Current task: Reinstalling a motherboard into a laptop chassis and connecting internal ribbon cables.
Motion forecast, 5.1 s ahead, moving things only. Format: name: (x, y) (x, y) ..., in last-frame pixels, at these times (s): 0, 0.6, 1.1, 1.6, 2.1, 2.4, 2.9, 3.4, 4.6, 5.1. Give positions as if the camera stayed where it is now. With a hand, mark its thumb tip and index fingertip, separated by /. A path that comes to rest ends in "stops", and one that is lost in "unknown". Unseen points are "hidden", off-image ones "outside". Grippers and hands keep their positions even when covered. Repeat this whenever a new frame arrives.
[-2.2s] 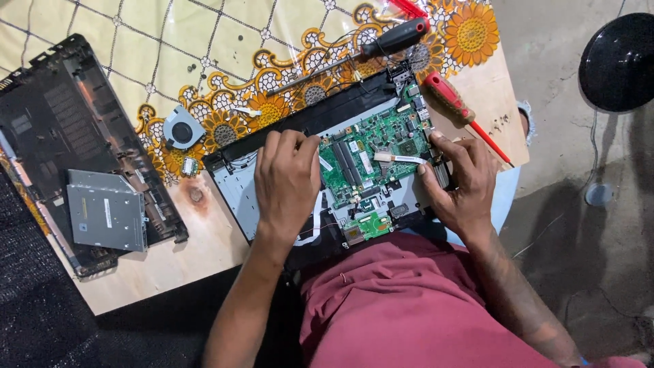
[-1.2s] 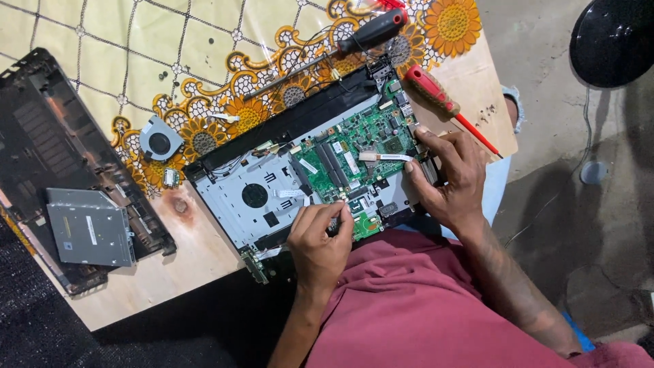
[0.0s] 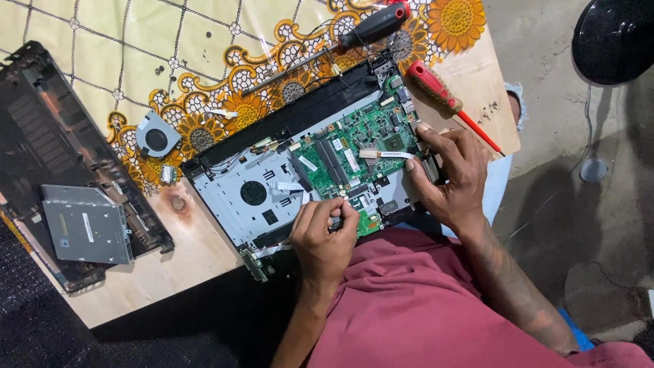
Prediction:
black cable with small white connector: (335, 67) (335, 67) (335, 67) (335, 67) (335, 67) (335, 67) (335, 67) (335, 67) (317, 69) (322, 65)
left hand: (341, 206)/(343, 202) (341, 203)/(342, 197) (338, 196)/(338, 194) (335, 190)/(332, 195) (311, 188)/(314, 187) (243, 160)/(233, 134) (250, 178)/(254, 153) (234, 167)/(222, 151) (323, 85)/(317, 38) (320, 85)/(318, 69)

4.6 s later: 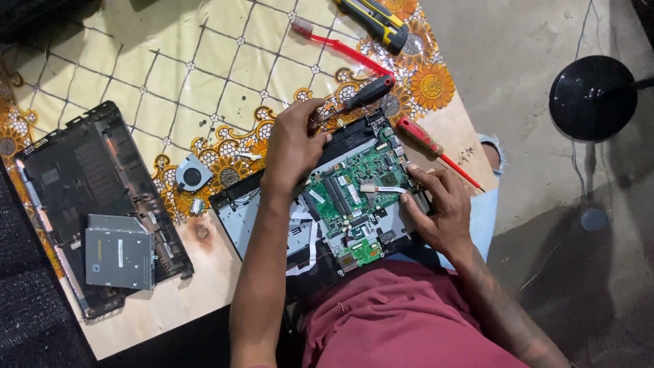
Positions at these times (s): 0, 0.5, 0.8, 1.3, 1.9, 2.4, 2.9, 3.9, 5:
black cable with small white connector: (323, 125) (327, 122) (333, 125) (333, 137) (346, 136) (343, 139) (345, 140) (338, 135) (338, 135)
left hand: (327, 137)/(323, 103) (325, 136)/(324, 125) (328, 135)/(328, 130) (319, 156)/(326, 147) (331, 160)/(334, 149) (332, 167)/(333, 156) (333, 164)/(338, 150) (322, 172)/(332, 163) (330, 170)/(332, 166)

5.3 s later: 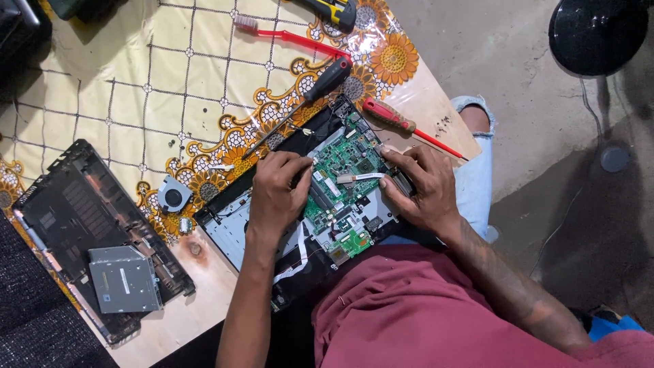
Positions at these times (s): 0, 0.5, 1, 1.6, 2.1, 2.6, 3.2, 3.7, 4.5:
left hand: (310, 166)/(311, 160) (314, 164)/(314, 158) (312, 161)/(311, 161) (312, 158)/(307, 157) (309, 159)/(304, 160) (308, 161)/(303, 164) stops

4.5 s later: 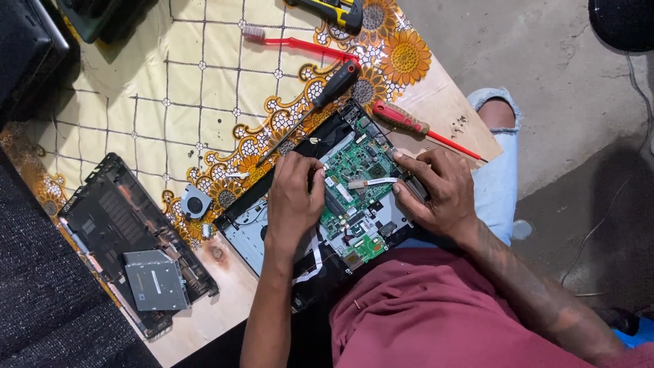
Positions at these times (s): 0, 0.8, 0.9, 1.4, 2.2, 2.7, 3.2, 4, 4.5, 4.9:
left hand: (319, 170)/(320, 170) (320, 168)/(319, 173) (320, 168)/(318, 174) (319, 169)/(318, 173) (322, 169)/(322, 175) (324, 167)/(323, 168) (326, 166)/(323, 168) (322, 162)/(324, 162) (325, 162)/(327, 160) (327, 160)/(327, 156)

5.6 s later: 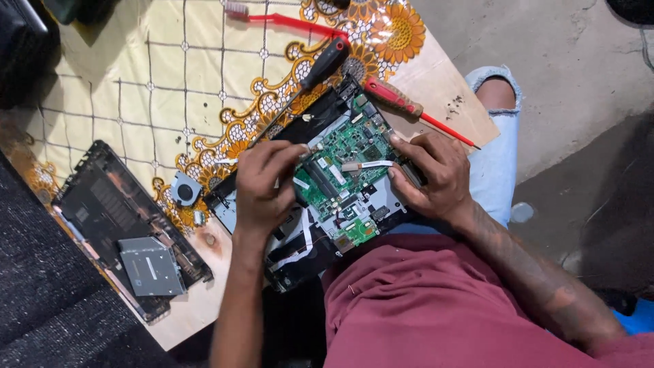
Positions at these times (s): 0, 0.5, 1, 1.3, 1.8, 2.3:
long thin black wire: hidden (225, 253) (201, 267) (233, 256) (257, 233) (292, 216)
left hand: (290, 156)/(303, 146) (230, 240)/(226, 234) (197, 250)/(188, 247) (224, 243)/(217, 235) (249, 225)/(236, 211) (243, 228)/(227, 208)
right hand: (390, 171)/(390, 140) (385, 167)/(386, 131) (394, 173)/(402, 142) (371, 199)/(367, 167) (323, 263)/(309, 249) (356, 204)/(348, 198)

